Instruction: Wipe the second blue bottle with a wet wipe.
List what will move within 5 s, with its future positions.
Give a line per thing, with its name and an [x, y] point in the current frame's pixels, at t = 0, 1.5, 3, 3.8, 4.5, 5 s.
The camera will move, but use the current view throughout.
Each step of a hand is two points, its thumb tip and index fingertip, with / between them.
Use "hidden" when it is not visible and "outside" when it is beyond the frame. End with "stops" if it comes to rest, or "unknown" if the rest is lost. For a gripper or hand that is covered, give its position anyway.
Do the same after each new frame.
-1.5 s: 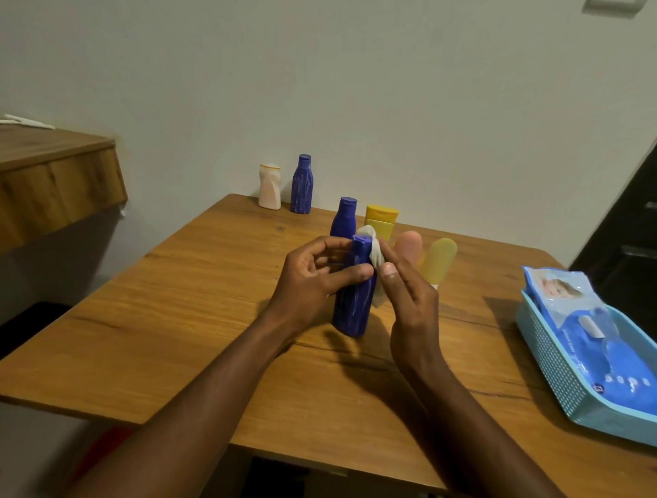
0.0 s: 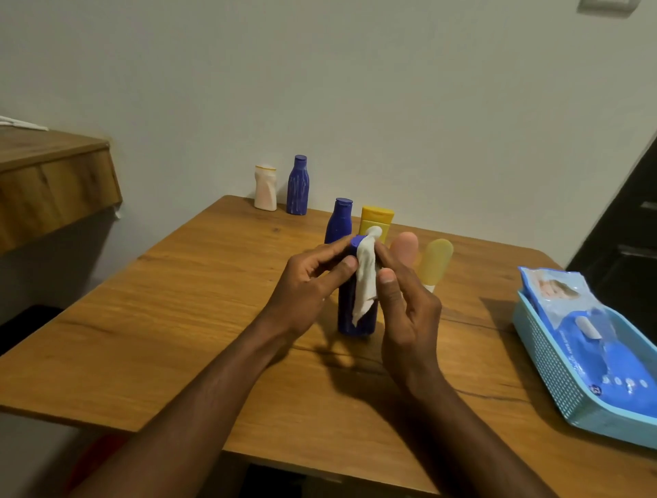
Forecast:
blue plastic bottle: [355, 291] [344, 292] [342, 296] [344, 291] [333, 292] [329, 300]
white wet wipe: [365, 275] [361, 247] [362, 247] [373, 282] [346, 293] [349, 301]
left hand: [347, 261]/[355, 237] [358, 272]/[358, 239] [354, 271]/[354, 239] [363, 268]/[352, 236] [339, 251]/[338, 244] [340, 256]/[335, 256]
right hand: [386, 269]/[379, 238] [375, 271]/[368, 241] [371, 277]/[366, 249] [380, 272]/[375, 257] [354, 278]/[352, 258] [352, 287]/[347, 272]

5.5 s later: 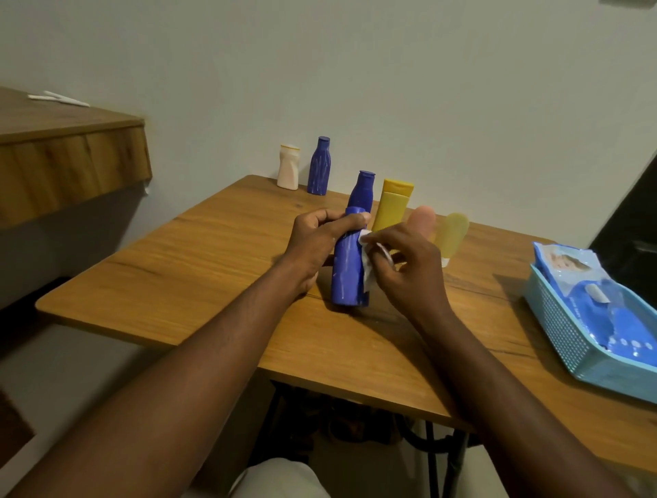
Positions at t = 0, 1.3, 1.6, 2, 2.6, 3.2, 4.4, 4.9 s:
white wet wipe: [368, 259] [366, 233] [351, 242] [352, 254] [360, 232] [351, 247] [368, 225] [370, 220]
left hand: [365, 220]/[354, 223] [364, 212]/[353, 226] [362, 212]/[352, 226] [362, 211]/[350, 227] [366, 204]/[365, 221] [369, 207]/[361, 223] [367, 207]/[362, 217] [359, 199]/[358, 214]
right hand: [368, 251]/[365, 239] [366, 252]/[366, 235] [350, 276]/[352, 253] [350, 271]/[347, 261] [363, 252]/[358, 241] [358, 260]/[351, 252] [383, 240]/[367, 231] [374, 243]/[369, 220]

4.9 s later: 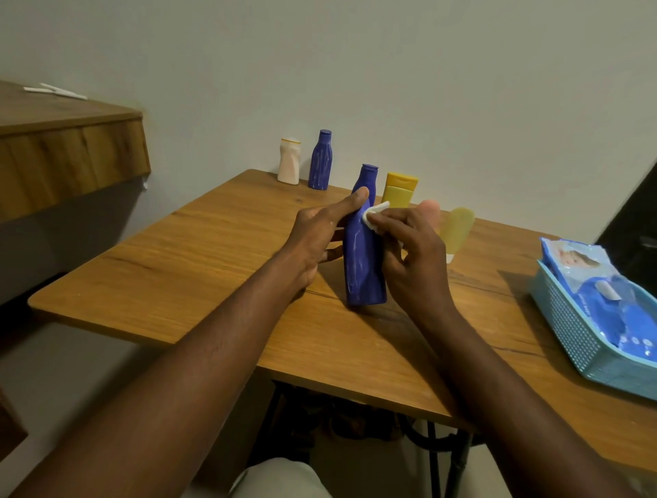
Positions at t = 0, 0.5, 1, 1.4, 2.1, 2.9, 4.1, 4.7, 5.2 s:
blue plastic bottle: [362, 255] [363, 260] [360, 258] [362, 258] [359, 256] [355, 250] [358, 246] [358, 236] [357, 236]
white wet wipe: [374, 215] [373, 214] [368, 215] [364, 227] [363, 219] [361, 244] [361, 243] [354, 256] [351, 261]
left hand: [362, 193]/[360, 209] [371, 200]/[363, 212] [359, 196]/[361, 212] [363, 195]/[365, 214] [362, 195]/[365, 215] [362, 206]/[358, 216] [364, 219]/[356, 223] [367, 222]/[357, 221] [364, 221]/[351, 217]
right hand: [378, 238]/[373, 215] [375, 238]/[370, 216] [370, 239]/[366, 211] [371, 238]/[362, 227] [372, 245]/[359, 221] [367, 255]/[356, 248] [370, 260]/[358, 250] [358, 266]/[351, 261] [354, 272]/[350, 268]

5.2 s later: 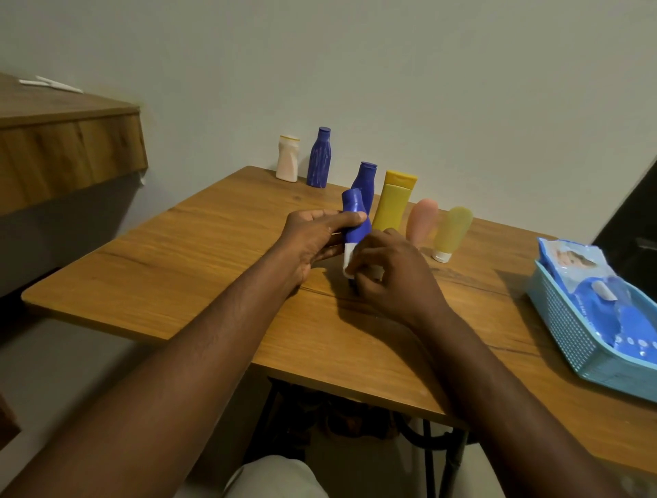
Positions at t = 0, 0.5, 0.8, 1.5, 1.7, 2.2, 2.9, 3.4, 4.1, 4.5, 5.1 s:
blue plastic bottle: [355, 234] [354, 232] [355, 237] [349, 236] [350, 236] [344, 228] [340, 221] [348, 221] [340, 217] [336, 218] [334, 217]
white wet wipe: [349, 259] [347, 256] [370, 249] [347, 268] [364, 254] [366, 275] [364, 248] [373, 268] [358, 238] [351, 242] [352, 240]
left hand: [362, 219]/[349, 215] [360, 217]/[347, 214] [360, 215]/[348, 213] [360, 221]/[350, 219] [357, 220]/[347, 218] [346, 212]/[333, 212] [341, 207]/[325, 208] [344, 204]/[329, 206] [333, 206]/[324, 212] [330, 206]/[321, 213] [331, 207]/[319, 215]
right hand: [352, 270]/[347, 266] [352, 272]/[345, 267] [373, 251]/[368, 254] [355, 275]/[344, 269] [369, 260]/[361, 256] [365, 261]/[356, 255] [369, 254]/[358, 245] [389, 242]/[377, 231] [363, 244]/[361, 228] [357, 250]/[350, 234] [356, 255]/[349, 237]

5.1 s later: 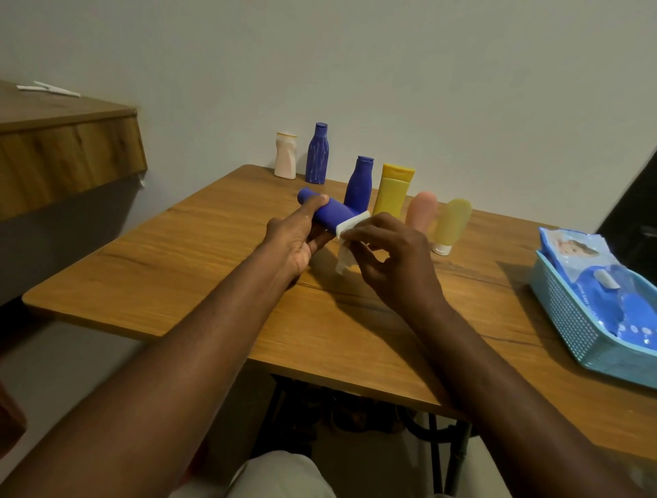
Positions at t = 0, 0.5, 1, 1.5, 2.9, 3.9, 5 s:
blue plastic bottle: [332, 213] [343, 221] [367, 241] [361, 236] [363, 222] [356, 209] [349, 223]
white wet wipe: [349, 234] [374, 241] [398, 225] [382, 234] [379, 226] [382, 253] [370, 257]
left hand: [328, 202]/[317, 211] [343, 204]/[334, 212] [368, 223]/[368, 226] [364, 220]/[371, 219] [367, 216]/[371, 209] [352, 195]/[355, 196] [352, 213]/[347, 212]
right hand: [354, 249]/[347, 231] [378, 224]/[372, 215] [403, 208]/[400, 197] [390, 214]/[387, 206] [380, 221]/[374, 209] [384, 228]/[377, 224] [373, 240]/[365, 235]

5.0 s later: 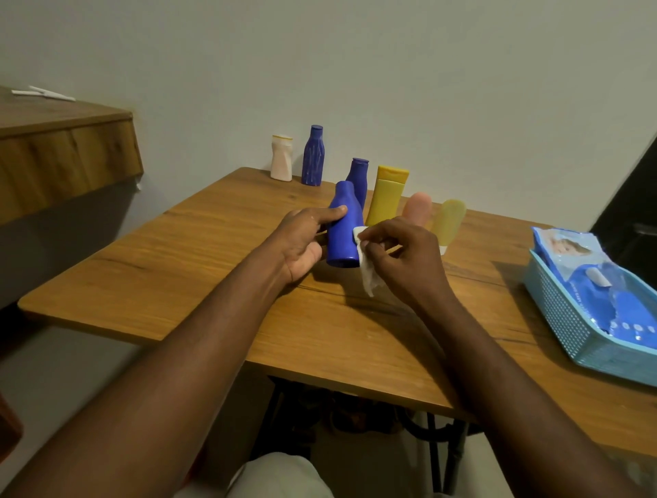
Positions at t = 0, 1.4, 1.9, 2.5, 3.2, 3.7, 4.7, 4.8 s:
blue plastic bottle: [344, 225] [360, 240] [364, 258] [362, 255] [357, 221] [358, 219] [313, 179] [315, 177]
white wet wipe: [365, 259] [386, 231] [394, 228] [398, 226] [383, 207] [408, 214] [361, 205] [361, 203]
left hand: [347, 214]/[342, 214] [367, 226]/[368, 224] [378, 242]/[382, 230] [378, 244]/[378, 224] [363, 207]/[359, 191] [358, 211]/[359, 194] [315, 178]/[312, 154] [317, 175]/[314, 153]
right hand: [368, 241]/[360, 237] [391, 218]/[383, 207] [402, 210]/[395, 200] [402, 222]/[393, 205] [390, 217]/[383, 205] [430, 218]/[421, 199] [378, 199]/[375, 193] [378, 198]/[374, 191]

